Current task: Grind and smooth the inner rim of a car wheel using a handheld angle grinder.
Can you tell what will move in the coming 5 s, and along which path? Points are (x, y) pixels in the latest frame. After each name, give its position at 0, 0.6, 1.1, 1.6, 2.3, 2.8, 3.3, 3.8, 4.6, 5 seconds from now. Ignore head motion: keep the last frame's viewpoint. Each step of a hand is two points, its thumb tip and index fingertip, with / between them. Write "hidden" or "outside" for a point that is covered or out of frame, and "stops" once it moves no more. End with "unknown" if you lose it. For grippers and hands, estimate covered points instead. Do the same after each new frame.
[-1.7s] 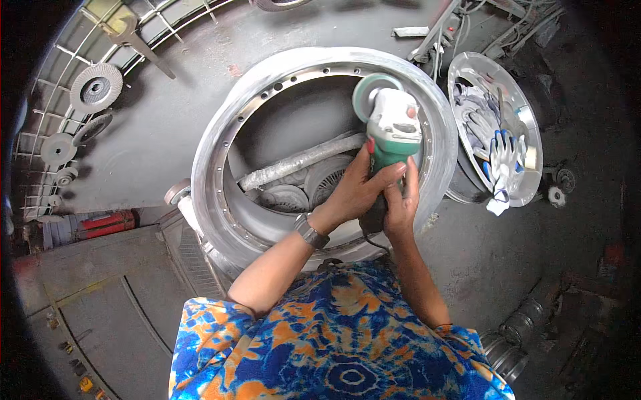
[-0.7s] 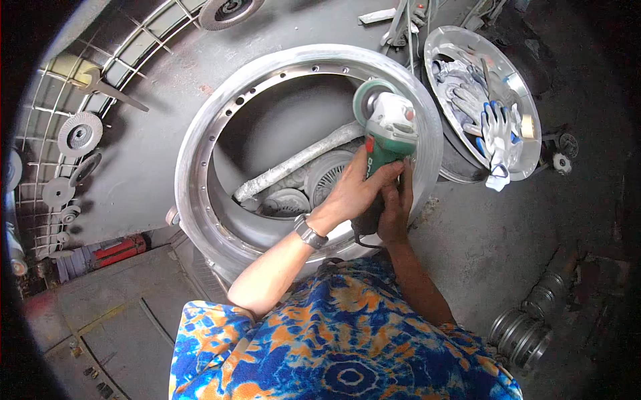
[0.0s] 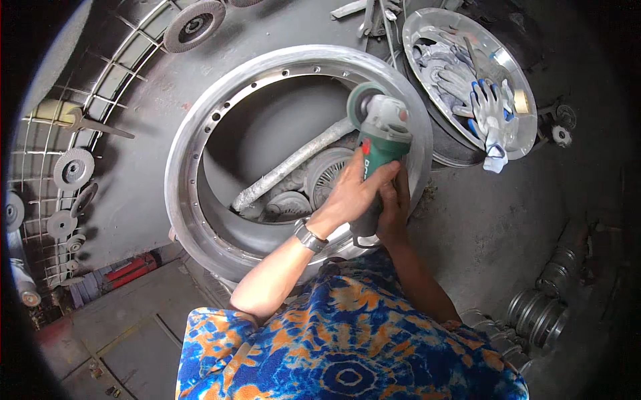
green and silver angle grinder: (381, 152) (291, 153) (369, 137) (312, 142) (312, 143) (302, 147) (314, 144) (306, 153) (320, 148) (280, 182)
left hand: (388, 166)/(377, 146) (300, 166)/(306, 144) (377, 148)/(370, 137) (318, 157)/(317, 136) (318, 158)/(322, 137) (306, 163)/(317, 144) (318, 159)/(321, 135) (310, 169)/(308, 140) (323, 163)/(321, 133) (295, 191)/(292, 166)
right hand: (380, 179)/(385, 152) (310, 189)/(317, 140) (374, 167)/(379, 137) (325, 177)/(337, 134) (320, 177)/(328, 131) (310, 182)/(321, 135) (318, 179)/(329, 132) (313, 185)/(321, 138) (320, 182)/(331, 134) (298, 206)/(290, 154)

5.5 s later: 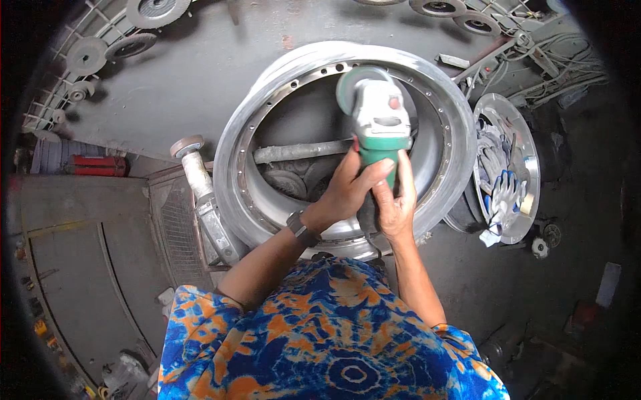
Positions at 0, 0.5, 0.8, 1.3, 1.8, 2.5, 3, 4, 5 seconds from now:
green and silver angle grinder: (382, 149) (381, 148) (364, 151) (407, 148) (395, 143) (350, 145) (363, 138) (412, 144) (429, 165)
left hand: (385, 164)/(386, 140) (384, 162)/(386, 138) (368, 164)/(373, 144) (411, 161)/(413, 137) (395, 157)/(397, 136) (355, 159)/(363, 145) (365, 153)/(373, 142) (420, 154)/(422, 145) (434, 172)/(424, 157)
right hand: (373, 176)/(395, 142) (374, 175)/(395, 140) (361, 180)/(381, 138) (403, 173)/(416, 149) (386, 172)/(404, 142) (352, 181)/(371, 134) (361, 175)/(379, 131) (410, 174)/(422, 145) (429, 185)/(430, 162)

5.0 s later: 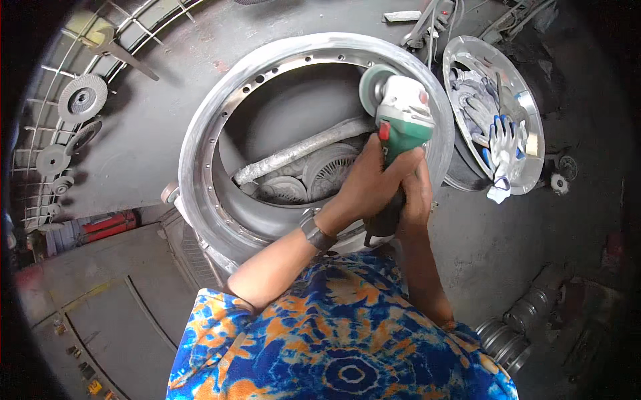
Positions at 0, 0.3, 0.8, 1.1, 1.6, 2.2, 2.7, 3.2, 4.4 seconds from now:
green and silver angle grinder: (401, 141) (344, 133) (409, 157) (415, 184) (401, 219) (421, 199) (306, 195) (293, 168) (383, 127)
left hand: (405, 148)/(394, 132) (355, 147)/(353, 124) (421, 166)/(405, 148) (383, 181)/(370, 172) (209, 132)/(186, 146) (255, 240)/(251, 241) (302, 212)/(312, 188) (301, 173)/(312, 153) (392, 137)/(388, 120)
right hand: (403, 164)/(401, 137) (353, 168)/(367, 129) (410, 180)/(415, 156) (402, 211)/(416, 181) (384, 259)/(407, 211) (414, 242)/(437, 185) (317, 239)/(317, 174) (312, 202)/(307, 141) (377, 166)/(391, 125)

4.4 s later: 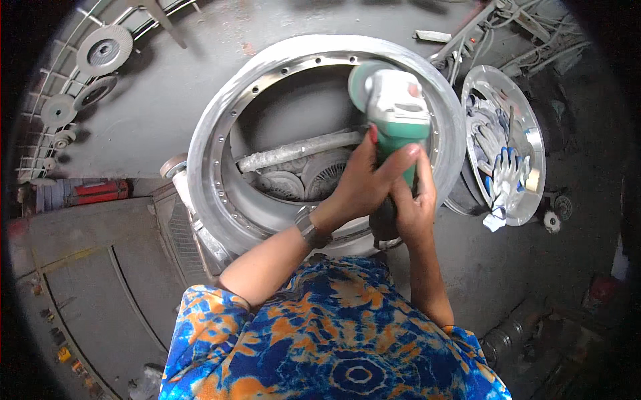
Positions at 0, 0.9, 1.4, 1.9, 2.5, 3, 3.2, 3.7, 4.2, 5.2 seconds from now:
green and silver angle grinder: (401, 138) (375, 134) (403, 143) (346, 140) (379, 143) (314, 165) (341, 151) (318, 166) (303, 179) (347, 151)
left hand: (409, 149)/(406, 132) (385, 140)/(379, 128) (413, 151)/(400, 139) (355, 150)/(354, 131) (386, 154)/(389, 133) (328, 176)/(326, 150) (349, 166)/(350, 141) (328, 175)/(329, 150) (323, 188)/(321, 164) (356, 162)/(357, 139)
right hand: (388, 175)/(407, 138) (368, 175)/(391, 134) (392, 177)/(409, 145) (348, 178)/(371, 132) (365, 177)/(389, 138) (324, 195)/(330, 137) (335, 188)/(352, 136) (330, 194)/(333, 139) (324, 203)/(316, 147) (344, 184)/(367, 134)

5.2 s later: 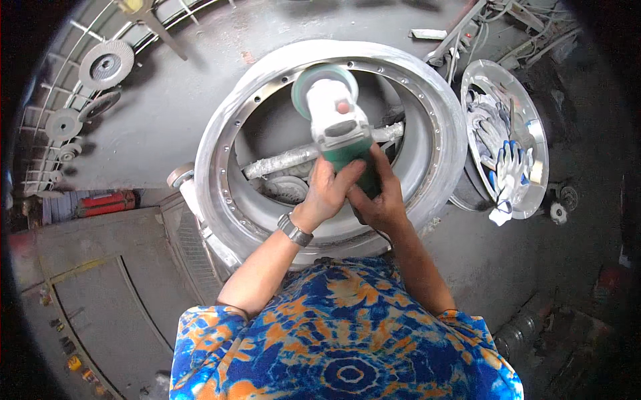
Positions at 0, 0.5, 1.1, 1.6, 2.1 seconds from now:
green and silver angle grinder: (348, 153) (385, 148) (351, 145) (391, 146) (336, 140)
left hand: (357, 164)/(357, 141) (399, 162)/(390, 136) (364, 158)/(364, 136) (400, 157)/(396, 137) (348, 153)/(351, 135)
right hand: (347, 186)/(367, 135) (377, 178)/(399, 148) (348, 182)/(370, 134) (377, 179)/(398, 143) (341, 186)/(361, 126)

